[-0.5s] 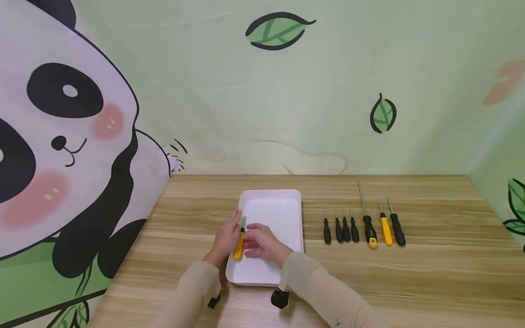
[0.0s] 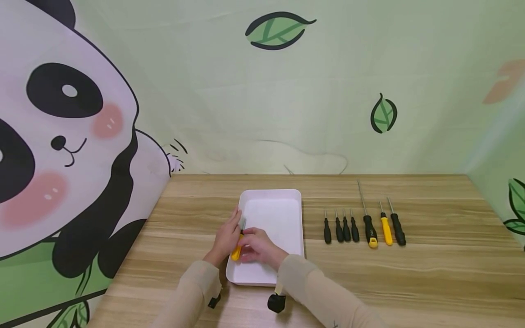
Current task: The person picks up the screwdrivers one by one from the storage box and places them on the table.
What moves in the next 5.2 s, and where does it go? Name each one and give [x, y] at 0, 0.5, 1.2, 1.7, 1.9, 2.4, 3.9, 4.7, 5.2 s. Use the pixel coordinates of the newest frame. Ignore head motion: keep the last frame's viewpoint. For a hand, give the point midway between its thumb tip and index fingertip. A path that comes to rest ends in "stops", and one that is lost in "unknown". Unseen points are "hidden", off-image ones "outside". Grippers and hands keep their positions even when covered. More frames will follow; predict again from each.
yellow-handled screwdriver: [240, 244] [239, 245] [240, 246] [245, 239] [247, 237] [252, 233] [270, 219] [291, 208] [306, 204]
right hand: [238, 232] [237, 234] [239, 236] [245, 230] [247, 228] [251, 224] [268, 212] [286, 203] [301, 200]

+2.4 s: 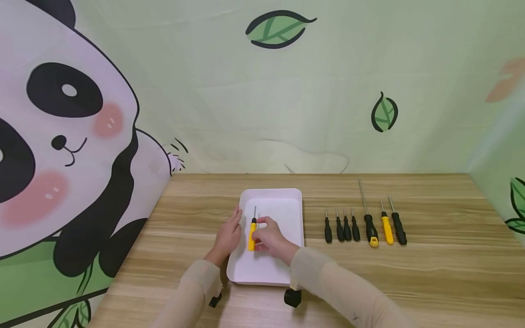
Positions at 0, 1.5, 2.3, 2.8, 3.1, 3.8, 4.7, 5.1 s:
yellow-handled screwdriver: [253, 232] [270, 218] [291, 208] [307, 204] [317, 203] [336, 202] [355, 205] [364, 205]
right hand: [252, 224] [268, 212] [287, 203] [302, 199] [311, 198] [329, 196] [345, 199] [354, 199]

